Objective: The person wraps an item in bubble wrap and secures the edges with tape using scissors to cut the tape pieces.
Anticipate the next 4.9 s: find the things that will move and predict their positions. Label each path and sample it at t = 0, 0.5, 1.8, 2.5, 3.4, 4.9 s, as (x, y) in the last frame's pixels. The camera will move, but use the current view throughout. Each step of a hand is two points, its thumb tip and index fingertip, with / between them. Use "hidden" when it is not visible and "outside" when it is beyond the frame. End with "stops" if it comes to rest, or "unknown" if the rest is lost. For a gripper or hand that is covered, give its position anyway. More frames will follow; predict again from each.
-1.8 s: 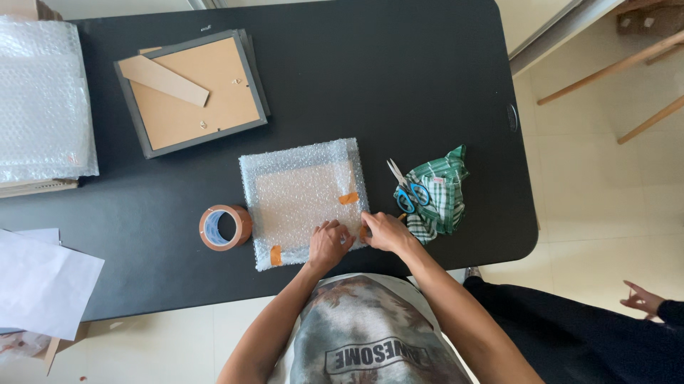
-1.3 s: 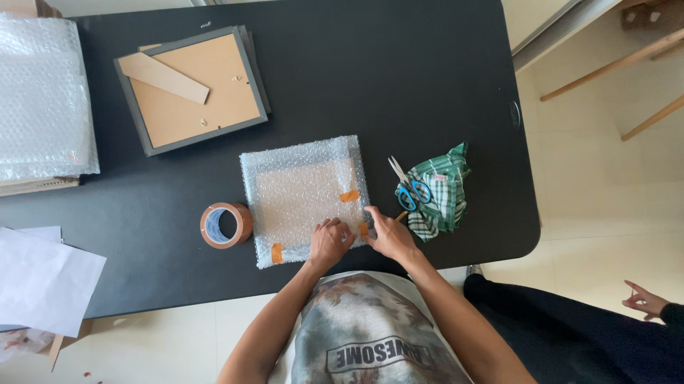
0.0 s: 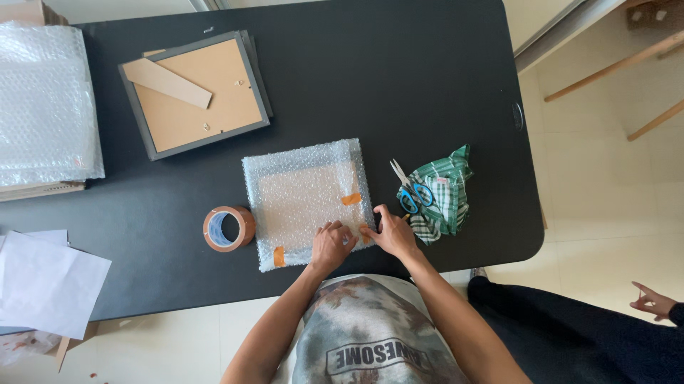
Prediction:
roll of brown packing tape: (229, 228) (229, 228) (229, 228) (224, 221) (196, 226) (198, 226)
left hand: (356, 239)/(349, 242) (355, 238)/(349, 240) (251, 258)/(252, 253) (229, 243)/(223, 245) (234, 242)/(224, 237) (304, 260)/(295, 256)
right hand: (362, 233)/(376, 213) (364, 227)/(375, 214) (276, 268)/(271, 255) (306, 258)/(307, 245) (358, 228)/(370, 208) (361, 184)/(373, 156)

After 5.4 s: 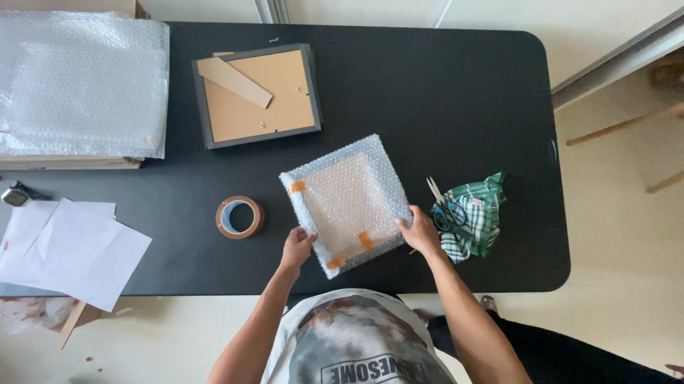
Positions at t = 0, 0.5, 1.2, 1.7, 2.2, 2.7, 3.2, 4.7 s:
left hand: (317, 232)/(304, 229) (323, 202)/(312, 179) (345, 277)/(325, 260) (365, 273)/(331, 253) (345, 275)/(336, 265) (320, 270)/(317, 264) (311, 263)/(311, 258) (330, 262)/(331, 249)
right hand: (397, 220)/(408, 208) (369, 251)/(377, 256) (426, 234)/(424, 201) (423, 217)/(419, 204) (422, 222)/(414, 203) (418, 242)/(414, 224) (417, 241)/(412, 232) (413, 250)/(412, 235)

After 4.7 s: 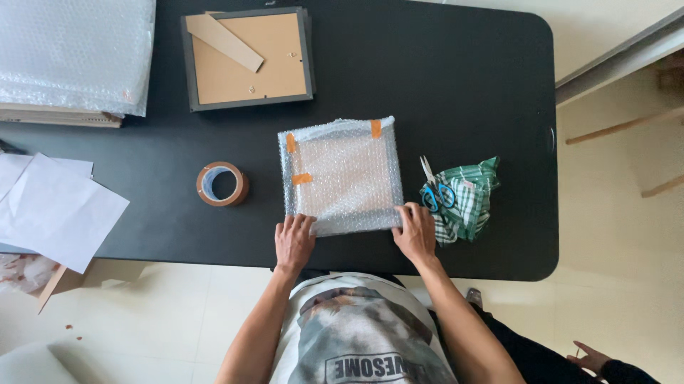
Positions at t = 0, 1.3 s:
left hand: (312, 235)/(314, 222) (289, 229)/(292, 223)

